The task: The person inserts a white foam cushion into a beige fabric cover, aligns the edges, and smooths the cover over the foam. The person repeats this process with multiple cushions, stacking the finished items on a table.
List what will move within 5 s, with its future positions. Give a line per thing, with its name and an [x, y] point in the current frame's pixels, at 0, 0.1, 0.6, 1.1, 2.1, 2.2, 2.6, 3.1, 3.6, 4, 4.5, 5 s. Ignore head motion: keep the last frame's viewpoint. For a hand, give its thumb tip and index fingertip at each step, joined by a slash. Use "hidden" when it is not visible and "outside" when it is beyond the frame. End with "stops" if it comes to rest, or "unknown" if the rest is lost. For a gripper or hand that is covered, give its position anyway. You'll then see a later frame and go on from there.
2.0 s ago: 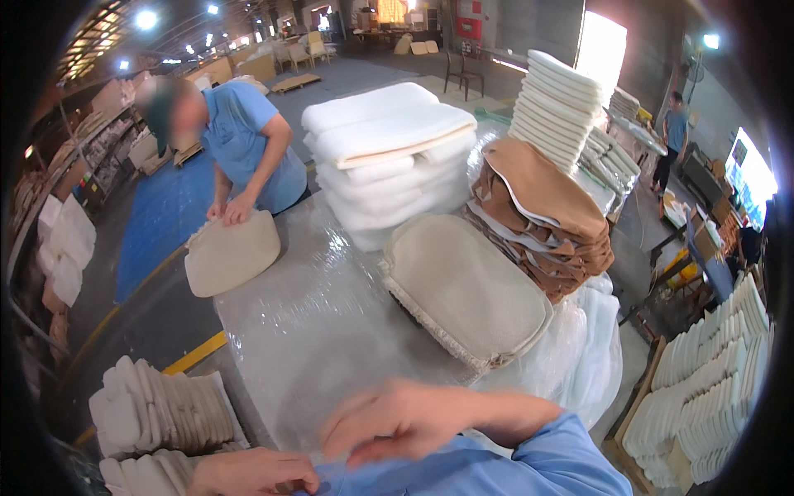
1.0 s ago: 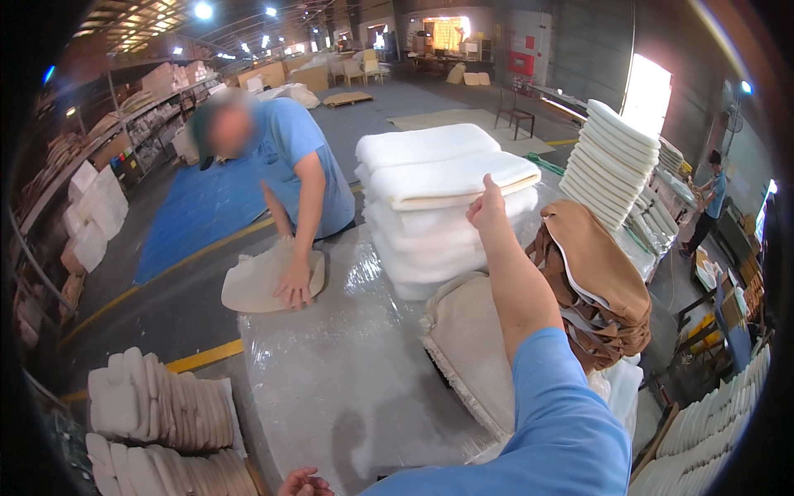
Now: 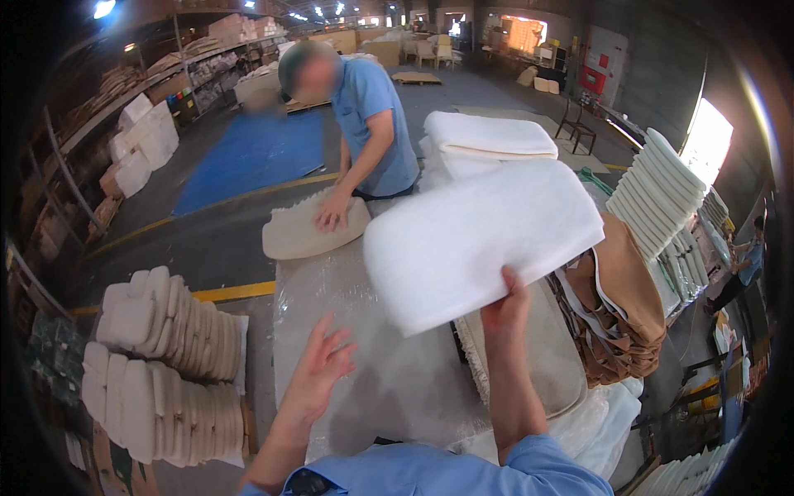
white foam cushion: [481, 238] [462, 266] [366, 383] [347, 411] [352, 413] [352, 413] [345, 408] [319, 409] [310, 412] [317, 414] [341, 413] [342, 419]
beige fabric cover: [546, 353] [546, 353] [546, 353] [546, 353] [546, 353] [546, 353] [546, 353] [546, 353] [546, 353] [546, 353] [528, 343] [523, 341]
left hand: [341, 349]/[332, 320] [352, 334]/[349, 314] [279, 394]/[288, 386] [281, 393]/[289, 388] [285, 364]/[289, 371] [281, 368]/[289, 377] [271, 372]/[288, 379] [252, 382]/[264, 391] [308, 422]/[302, 396] [318, 414]/[313, 379] [337, 423]/[333, 399] [331, 428]/[328, 403]
right hand: [507, 268]/[505, 252] [484, 300]/[487, 279] [367, 421]/[370, 404] [364, 454]/[365, 451] [417, 364]/[424, 370] [419, 360]/[425, 369] [429, 368]/[432, 379] [425, 400]/[421, 414] [421, 401]/[421, 399] [389, 407]/[400, 408] [473, 364]/[485, 355] [476, 340]/[482, 338]

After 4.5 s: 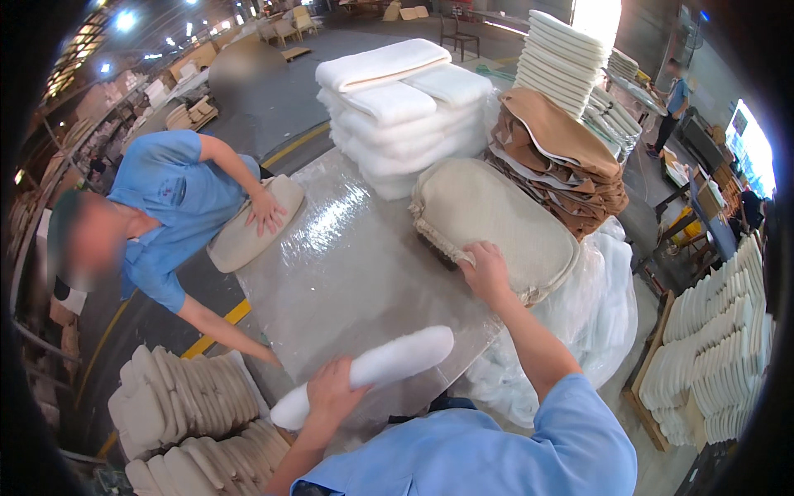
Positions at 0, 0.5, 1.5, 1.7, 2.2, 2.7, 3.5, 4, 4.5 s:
white foam cushion: [370, 370] [373, 376] [393, 360] [390, 362] [387, 367] [374, 374] [385, 380] [401, 381] [401, 381]
beige fabric cover: [496, 226] [491, 228] [485, 211] [456, 209] [353, 267] [255, 316] [208, 301] [393, 236] [455, 238]
left hand: [371, 385]/[354, 364] [368, 393]/[352, 370] [385, 382]/[382, 367] [394, 387]/[383, 359] [306, 257]/[321, 236] [188, 328]/[202, 306] [137, 310]/[152, 271] [303, 232]/[323, 205] [338, 302]/[352, 290]
right hand: [459, 261]/[465, 248] [449, 243]/[454, 239] [483, 126]/[486, 131] [451, 120]/[455, 124] [369, 207]/[375, 202] [468, 366]/[430, 340] [470, 350]/[446, 339] [438, 236]/[427, 181] [515, 203]/[513, 195]

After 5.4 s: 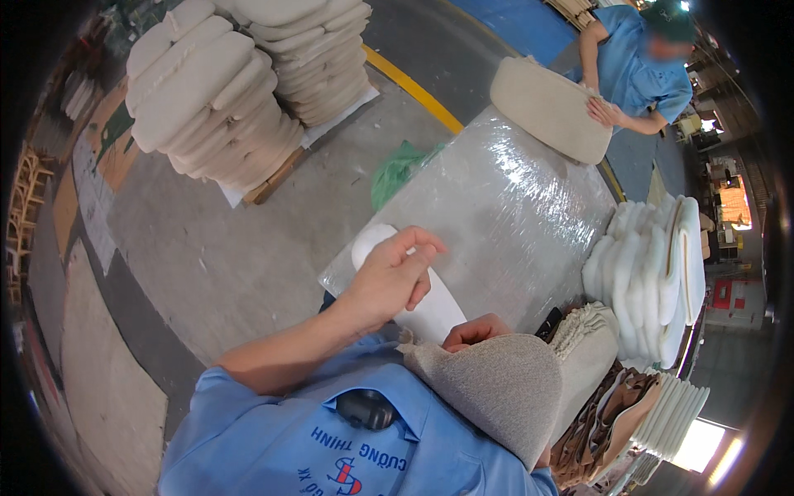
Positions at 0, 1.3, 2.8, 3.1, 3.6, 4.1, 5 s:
white foam cushion: [422, 304] [422, 304] hidden hidden hidden [438, 342] [451, 341]
beige fabric cover: [494, 391] [453, 315] [439, 299] [474, 285] [432, 284] [391, 271] [426, 283]
left hand: [432, 249]/[443, 255] [365, 268]/[371, 269] [355, 241]/[364, 222] [372, 243]/[382, 225] [341, 214]/[358, 204] [327, 201]/[339, 195] [443, 289]/[458, 288]
right hand: [443, 347]/[447, 358] [393, 259]/[392, 264] [510, 400]/[521, 388] [548, 375]/[554, 370] [515, 394]/[522, 389] [446, 413]/[465, 413] [407, 343]/[431, 346]

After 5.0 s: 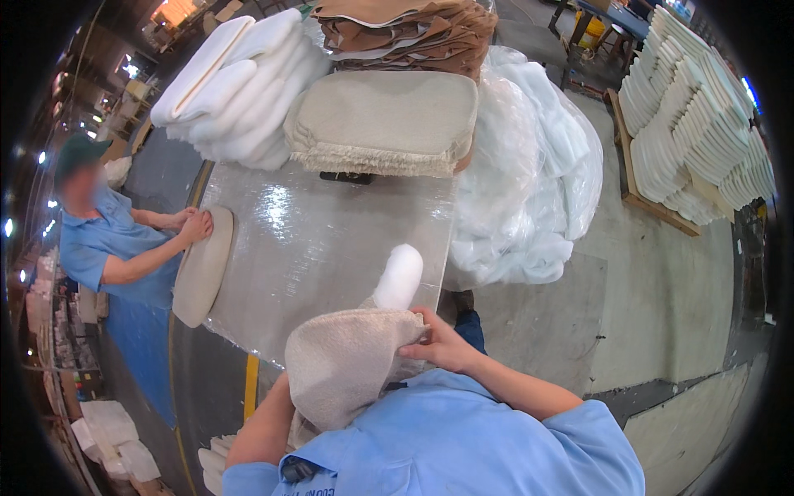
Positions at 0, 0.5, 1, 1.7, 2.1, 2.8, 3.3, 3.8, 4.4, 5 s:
white foam cushion: [397, 283] [438, 303] [439, 299] [439, 299] [439, 299] [439, 299] [439, 299] [443, 294] [444, 282] [447, 291]
beige fabric cover: [347, 360] [374, 370] [384, 375] [380, 381] [380, 382] [376, 377] [373, 382] [392, 371] [413, 335] [417, 320]
left hand: [347, 337]/[345, 314] [377, 365]/[373, 348] [376, 336]/[377, 316] [442, 338]/[436, 347] [444, 354]/[431, 360] [457, 350]/[428, 352] [457, 357]/[435, 353] [447, 333]/[442, 317] [459, 279]/[447, 286] [455, 267]/[449, 290]
right hand: [403, 350]/[402, 315] [419, 370]/[418, 336] [457, 363]/[440, 354] [449, 345]/[442, 343] [452, 353]/[444, 351] [447, 351]/[441, 353] [444, 358]/[436, 366] [453, 341]/[462, 336] [467, 292]/[464, 295] [463, 281]/[456, 292]

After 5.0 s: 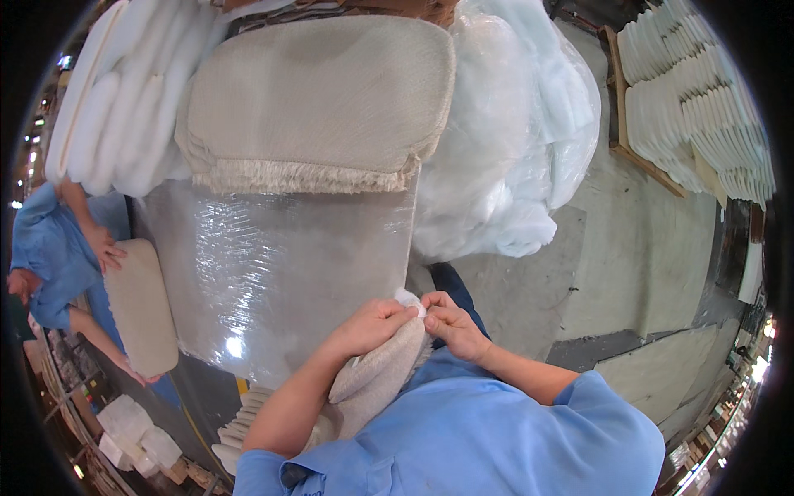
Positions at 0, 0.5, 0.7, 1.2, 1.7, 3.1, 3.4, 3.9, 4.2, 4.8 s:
white foam cushion: [408, 301] [409, 295] [413, 298] hidden hidden [447, 264] [424, 265] [466, 249] [418, 255] [351, 263]
beige fabric cover: [376, 372] [364, 362] [366, 366] [381, 380] [410, 382] [388, 373] [385, 361] [310, 345] [263, 305] [332, 365]
left hand: [414, 310]/[409, 327] [407, 293]/[406, 312] [412, 306]/[401, 324] [435, 312]/[421, 317] [440, 302]/[439, 309] [323, 345]/[322, 347] [348, 441]/[345, 436] [318, 362]/[325, 356] [248, 327]/[252, 320] [330, 383]/[342, 364]
right hand: [424, 320]/[418, 327] [409, 313]/[409, 320] [419, 320]/[423, 328] [439, 299]/[418, 305] [441, 290]/[408, 308] [432, 268]/[429, 283] [331, 306]/[337, 290] [309, 355]/[320, 359] [275, 328]/[281, 336] [352, 370]/[348, 373]

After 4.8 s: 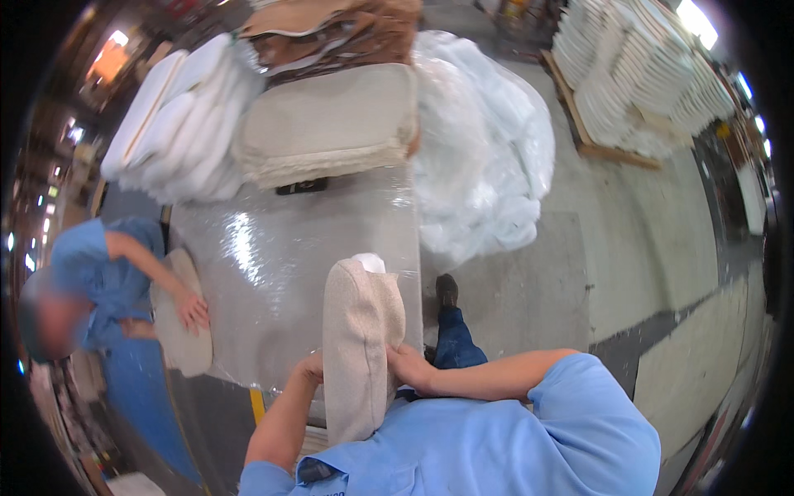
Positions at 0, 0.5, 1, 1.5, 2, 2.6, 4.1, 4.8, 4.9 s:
white foam cushion: [368, 264] [394, 272] [407, 278] [410, 282] [427, 290] [441, 289] [311, 386] stops
beige fabric cover: [360, 347] [374, 347] [393, 356] [407, 356] [425, 353] [429, 357] [435, 368] [446, 366] [442, 360]
left hand: [359, 365]/[370, 353] [382, 334]/[386, 328] [374, 316]/[379, 316] [385, 310]/[390, 317] [398, 289]/[391, 304] [422, 285]/[412, 296] [439, 301]/[430, 305] stops
right hand: [380, 343]/[376, 357] [410, 304]/[395, 306] [426, 310]/[415, 305] [441, 287]/[420, 294] [440, 315]/[423, 322] [432, 329]/[422, 333] [448, 300]/[451, 297] [449, 309]/[449, 311] [444, 305]/[446, 310]

